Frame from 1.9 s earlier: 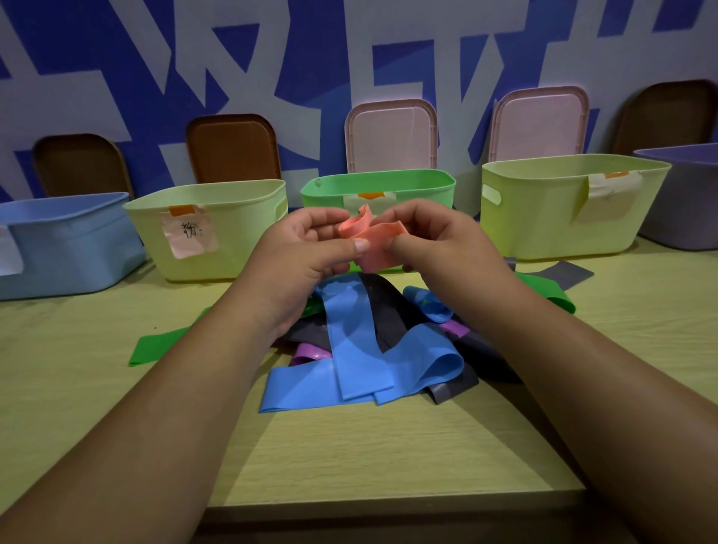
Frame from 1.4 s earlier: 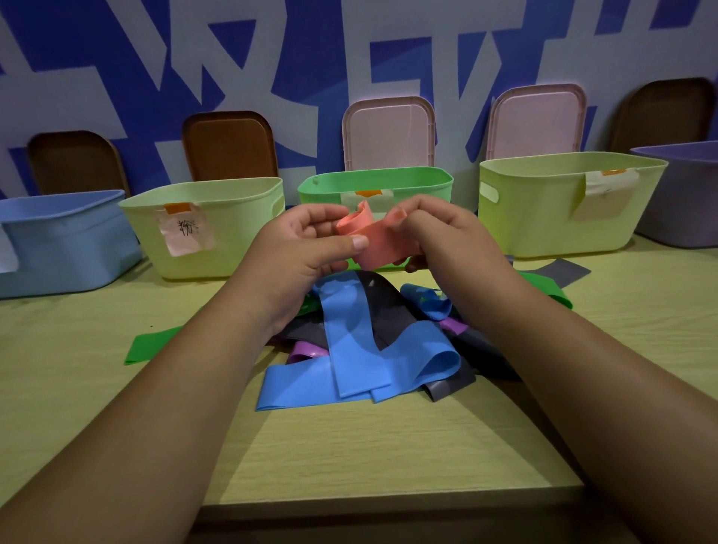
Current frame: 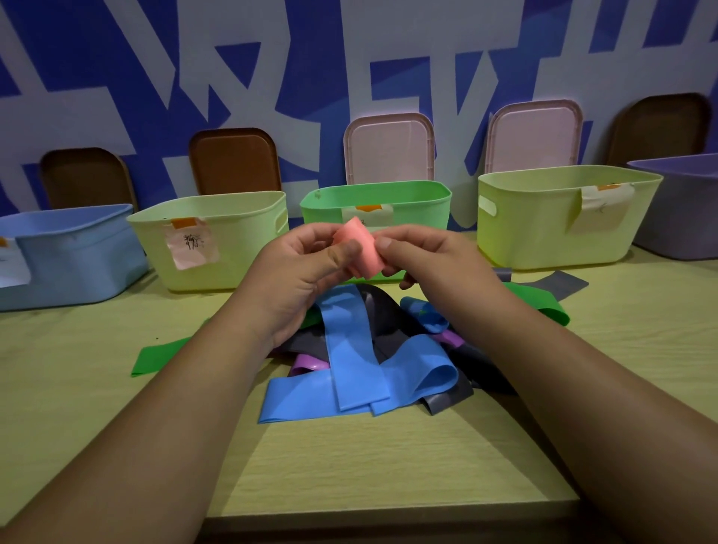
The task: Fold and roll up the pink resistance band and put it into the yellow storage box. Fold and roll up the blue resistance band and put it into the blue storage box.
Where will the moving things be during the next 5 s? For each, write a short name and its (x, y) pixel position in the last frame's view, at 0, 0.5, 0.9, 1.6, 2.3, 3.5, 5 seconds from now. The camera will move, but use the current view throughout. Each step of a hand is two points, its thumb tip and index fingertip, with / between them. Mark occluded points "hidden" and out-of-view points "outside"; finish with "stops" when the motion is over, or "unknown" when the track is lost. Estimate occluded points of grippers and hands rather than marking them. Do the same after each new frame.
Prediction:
pink resistance band: (360, 247) (346, 250) (262, 208) (248, 223) (270, 274) (259, 206) hidden
blue resistance band: (349, 334) (349, 334) (349, 334) (349, 334) (349, 334) (350, 348) (385, 256)
left hand: (354, 248)/(354, 232) (347, 248)/(341, 236) (258, 195)/(249, 194) (250, 204)/(241, 205) (275, 242)/(265, 247) (309, 278)/(323, 273) (317, 257)/(323, 240)
right hand: (385, 241)/(370, 239) (367, 258)/(364, 257) (323, 206)/(322, 217) (270, 185)/(275, 180) (272, 186)/(275, 193) (352, 269)/(342, 266) (377, 236)/(363, 220)

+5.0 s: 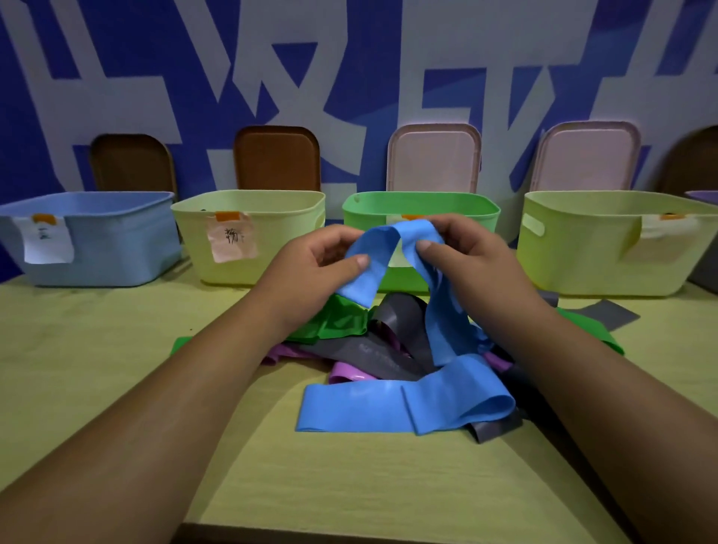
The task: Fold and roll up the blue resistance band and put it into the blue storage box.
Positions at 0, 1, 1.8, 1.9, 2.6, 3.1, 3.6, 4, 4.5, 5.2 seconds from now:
blue resistance band: (432, 269) (384, 250) (413, 295) (413, 295) (412, 297) (410, 290) (411, 271) (397, 230) (466, 176) (354, 402)
left hand: (362, 264)/(371, 246) (346, 229)/(351, 217) (371, 241)/(372, 238) (378, 245)/(381, 233) (373, 249)/(376, 237) (369, 251)/(377, 241) (337, 236)/(343, 230) (344, 212)/(347, 230) outside/(376, 7) (268, 78)/(334, 85)
right hand: (426, 248)/(414, 230) (393, 254)/(389, 269) (393, 254)/(391, 249) (394, 253)/(392, 249) (396, 250)/(399, 268) (403, 246)/(400, 263) (441, 219)/(440, 236) (449, 202)/(443, 217) (542, 54)/(438, 157) (417, 124)/(371, 130)

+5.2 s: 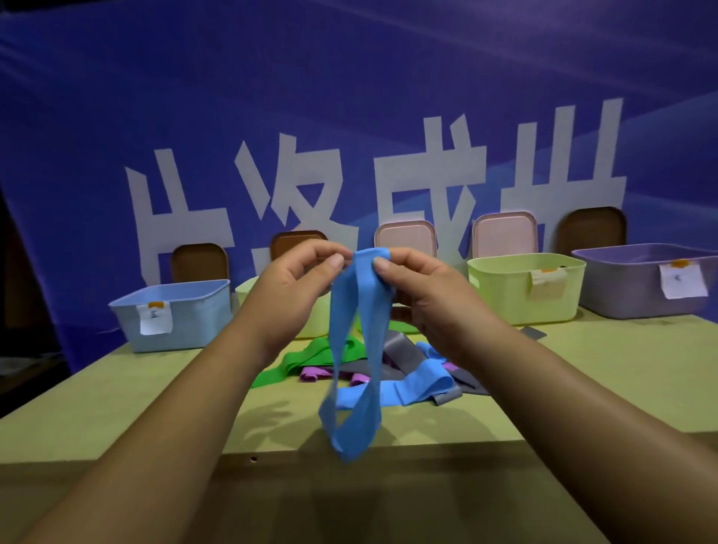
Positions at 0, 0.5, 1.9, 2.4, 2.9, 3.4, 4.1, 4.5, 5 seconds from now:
blue resistance band: (365, 342) (382, 327) (461, 384) (463, 394) (466, 372) (450, 379) stops
blue resistance band: (402, 390) (402, 390) (402, 390) (408, 388) (405, 349) (402, 357) stops
left hand: (334, 257)/(352, 257) (355, 228)/(365, 232) (434, 362)/(430, 349) (433, 369)/(433, 345) (413, 295)/(409, 280) (396, 304)/(381, 289) (381, 293)/(384, 292) (391, 300)/(394, 300) (396, 305)/(401, 300)
right hand: (375, 264)/(363, 264) (388, 243)/(381, 248) (454, 286)/(452, 291) (460, 296)/(458, 301) (427, 266)/(425, 275) (403, 295)/(397, 297) (409, 296)/(405, 301) (409, 298)/(408, 307) (407, 300)/(406, 308)

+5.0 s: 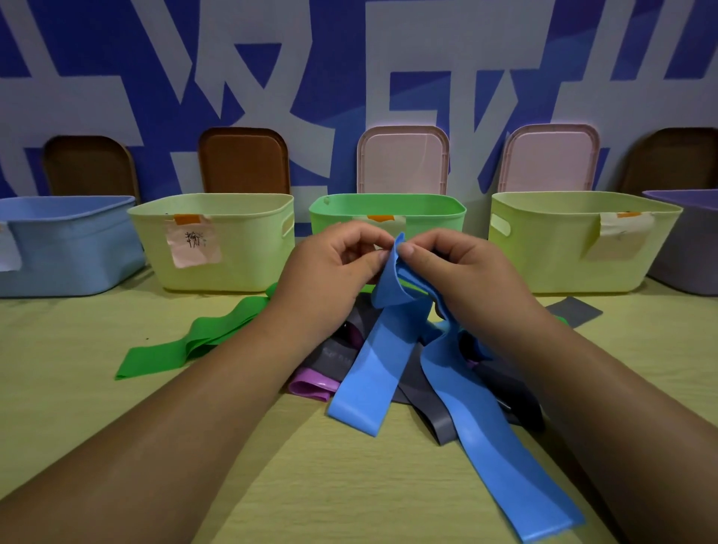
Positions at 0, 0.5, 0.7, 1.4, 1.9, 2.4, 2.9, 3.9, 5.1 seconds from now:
blue resistance band: (466, 398) (467, 400) (470, 400) (473, 401) (469, 401) (471, 404) (468, 400) (474, 402) outside
blue resistance band: (387, 342) (389, 343) (389, 337) (397, 331) (406, 331) (411, 328) (412, 323) (394, 304) (254, 264)
left hand: (381, 255)/(390, 246) (378, 246)/(391, 246) (365, 233)/(374, 235) (369, 239)/(386, 233) (366, 242)/(380, 226) (381, 245)/(388, 229) (366, 245)/(371, 224) (371, 228)/(367, 231) (266, 233)/(136, 281)
right hand: (403, 246)/(398, 261) (415, 248)/(417, 264) (422, 249)/(424, 262) (416, 252)/(416, 265) (413, 240)/(412, 258) (410, 241)/(416, 270) (411, 246)/(424, 269) (430, 232)/(457, 243) (490, 94)/(482, 168)

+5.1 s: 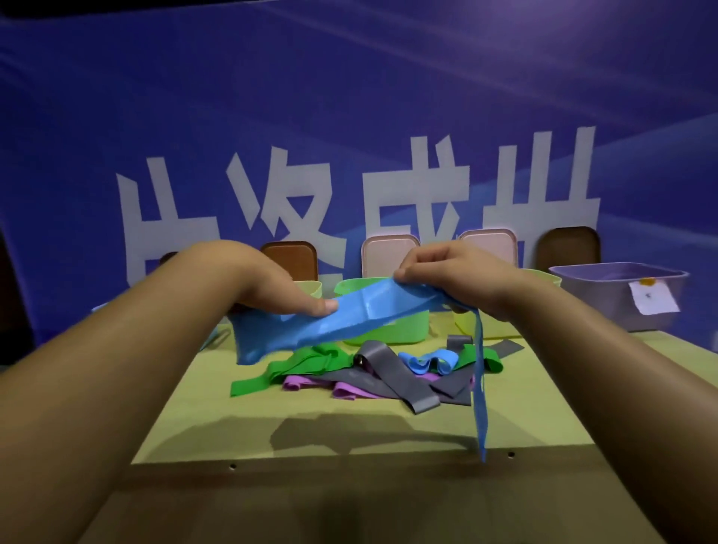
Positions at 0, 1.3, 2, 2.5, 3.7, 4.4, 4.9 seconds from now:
blue resistance band: (479, 376) (437, 394) (394, 371) (403, 371) (402, 348) stops
blue resistance band: (337, 317) (363, 336) (367, 359) (369, 365) (381, 342) (379, 344) (376, 345)
left hand: (343, 308)/(283, 329) (341, 232)/(340, 243) (358, 279)/(383, 281) (382, 262)/(386, 274) (373, 232)/(383, 228) (365, 235)/(380, 237) (366, 236)/(376, 231)
right hand: (398, 271)/(401, 286) (382, 270)/(376, 282) (399, 258)/(397, 226) (393, 262)/(410, 226) (397, 248)/(397, 255) stops

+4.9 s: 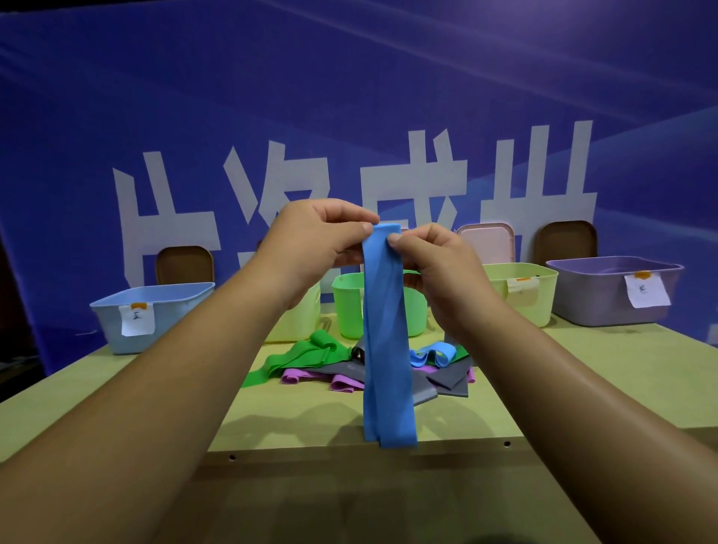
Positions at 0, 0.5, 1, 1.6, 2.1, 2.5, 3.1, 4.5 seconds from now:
blue resistance band: (395, 337) (396, 331) (400, 332) (391, 340) (390, 345) (392, 341) (420, 323) (421, 346)
blue resistance band: (374, 337) (382, 331) (384, 332) (374, 340) (374, 345) (380, 346) (409, 328) (414, 349)
left hand: (364, 228)/(374, 223) (361, 202)/(374, 200) (368, 215)/(373, 210) (368, 226)/(372, 225) (370, 243)/(371, 239) (384, 265)/(380, 265) (416, 339)/(420, 329) (443, 368)/(445, 354)
right hand: (391, 238)/(395, 247) (395, 216)/(399, 223) (394, 222)/(399, 224) (391, 232)/(387, 231) (390, 243)/(386, 245) (399, 242)/(394, 245) (424, 225)/(420, 226) (430, 253)/(423, 258)

